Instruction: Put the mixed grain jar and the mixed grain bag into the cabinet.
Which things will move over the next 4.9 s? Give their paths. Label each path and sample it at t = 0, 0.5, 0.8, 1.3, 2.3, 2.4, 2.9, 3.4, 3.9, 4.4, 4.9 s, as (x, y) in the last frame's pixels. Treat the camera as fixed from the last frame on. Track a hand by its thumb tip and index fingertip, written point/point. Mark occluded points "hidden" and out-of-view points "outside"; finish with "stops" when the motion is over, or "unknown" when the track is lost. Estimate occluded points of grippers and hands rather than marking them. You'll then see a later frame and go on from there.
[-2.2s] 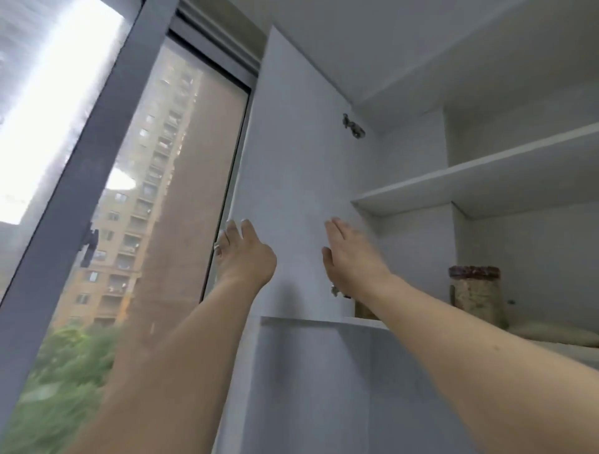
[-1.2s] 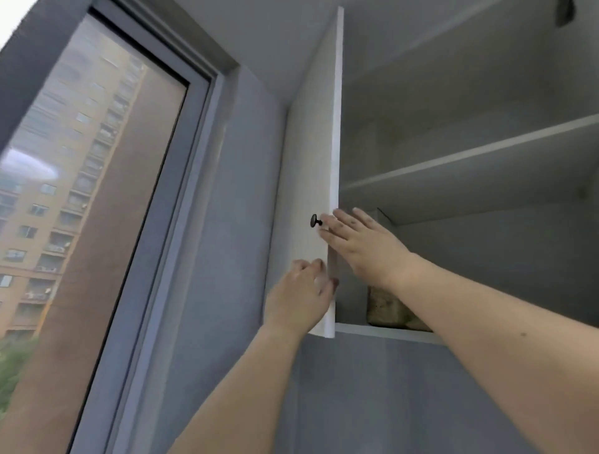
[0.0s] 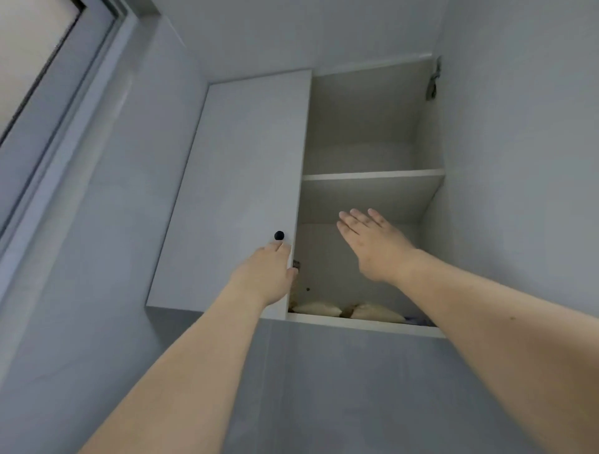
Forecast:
white right-hinged cabinet door: (524, 159) (524, 159) (524, 159) (493, 101) (392, 169) (390, 175) (384, 194) (388, 215) (389, 235) stops
left hand: (293, 264)/(287, 244) (393, 156)/(378, 127) (444, 85)/(425, 66) (513, 81)/(507, 56) (314, 231)/(312, 195) (315, 239)/(307, 202) (333, 275)/(316, 243) (331, 282)/(319, 254) (331, 282)/(319, 256) (330, 293)/(318, 266) (319, 355)/(309, 327)
right hand: (363, 245)/(336, 213) (563, 79)/outside outside (544, 195)/(498, 214) (376, 271)/(379, 235) (376, 273)/(380, 239) (375, 291)/(381, 256) (369, 293)/(376, 266) (372, 294)/(378, 267) (370, 298)/(378, 272) (374, 396)/(379, 366)

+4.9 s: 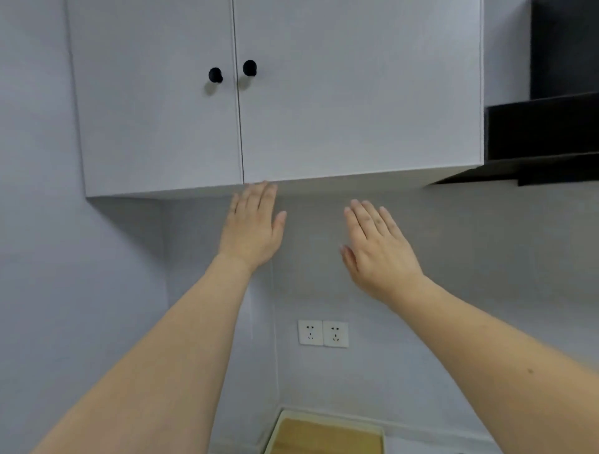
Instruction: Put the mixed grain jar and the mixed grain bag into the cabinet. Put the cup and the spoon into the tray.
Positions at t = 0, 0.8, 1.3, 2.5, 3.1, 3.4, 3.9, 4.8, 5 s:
left hand: (281, 213)/(270, 186) outside/(314, 450) outside outside outside outside outside outside outside
right hand: (345, 244)/(354, 215) outside outside outside unknown

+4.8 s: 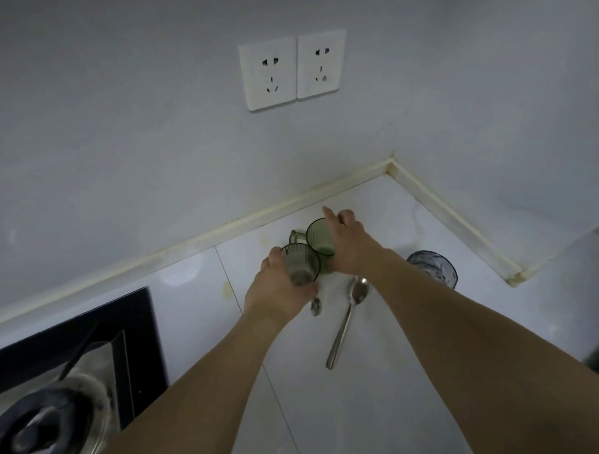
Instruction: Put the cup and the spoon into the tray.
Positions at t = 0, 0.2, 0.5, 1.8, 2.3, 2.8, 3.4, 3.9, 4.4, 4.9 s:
gray ribbed glass mug: (299, 265) (284, 279) (163, 336) hidden hidden hidden hidden hidden hidden hidden
green ribbed glass mug: (324, 239) (329, 250) (249, 285) hidden hidden outside outside outside outside hidden
left hand: (319, 283)/(288, 258) (305, 300)/(273, 270) (183, 369)/(135, 324) unknown
right hand: (322, 263)/(324, 212) (320, 271)/(336, 224) (229, 316)/(265, 250) unknown

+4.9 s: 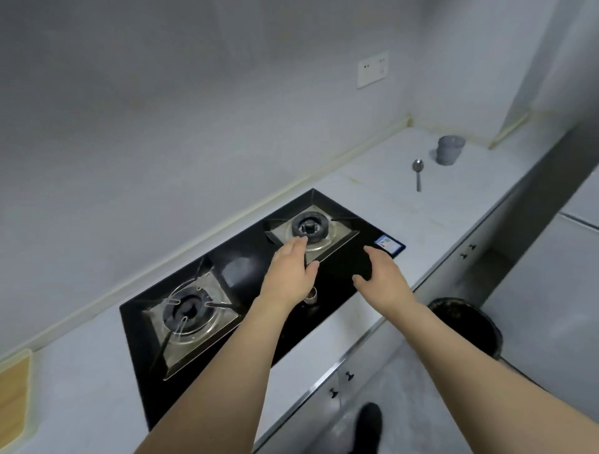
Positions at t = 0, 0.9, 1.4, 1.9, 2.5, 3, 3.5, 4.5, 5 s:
gray textured glass tumbler: (449, 150) (449, 150) (449, 150) (449, 147) (452, 150) (461, 146) (450, 158) (178, 421) (42, 441)
metal spoon: (418, 174) (418, 174) (418, 174) (421, 171) (419, 175) (428, 172) (424, 185) outside outside
left hand: (316, 259)/(304, 233) (462, 158)/(449, 153) (440, 156)/(437, 160) (427, 166)/(421, 169) (424, 169)/(422, 168) (433, 168)/(432, 167) (431, 182)/(434, 182) outside outside
right hand: (354, 274)/(366, 243) (508, 161)/(514, 150) (477, 146)/(487, 134) (444, 143)/(463, 127) (447, 145)/(465, 133) (456, 142)/(476, 128) (459, 161)/(465, 135) outside/(168, 375) outside/(28, 398)

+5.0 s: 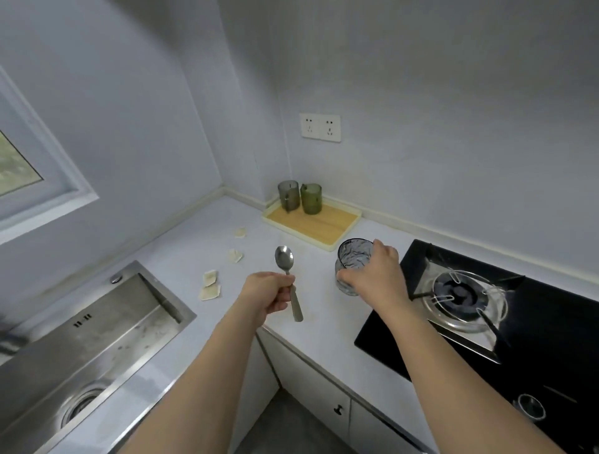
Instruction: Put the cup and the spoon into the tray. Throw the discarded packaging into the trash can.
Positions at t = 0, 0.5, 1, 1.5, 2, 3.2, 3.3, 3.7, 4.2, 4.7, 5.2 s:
gray textured glass tumbler: (354, 265) (335, 223) (329, 202) (330, 204) stops
metal spoon: (290, 282) (285, 236) (289, 211) (302, 222) stops
left hand: (292, 279)/(291, 283) (287, 236)/(287, 238) (291, 209)/(290, 211) (304, 218)/(304, 221) (301, 222)/(303, 224) (287, 225)/(285, 214) (273, 229)/(272, 217) (203, 240)/(207, 234) (198, 263)/(200, 264) (203, 269)/(207, 271) (201, 279)/(204, 279)
right hand: (339, 270)/(371, 241) (320, 224)/(345, 208) (317, 203)/(336, 191) (317, 203)/(338, 192) (317, 205)/(340, 191) (314, 237)/(328, 221) (300, 239)/(313, 222) (244, 233)/(251, 215) (227, 243)/(227, 234) (226, 252)/(229, 248) (226, 252)/(226, 250)

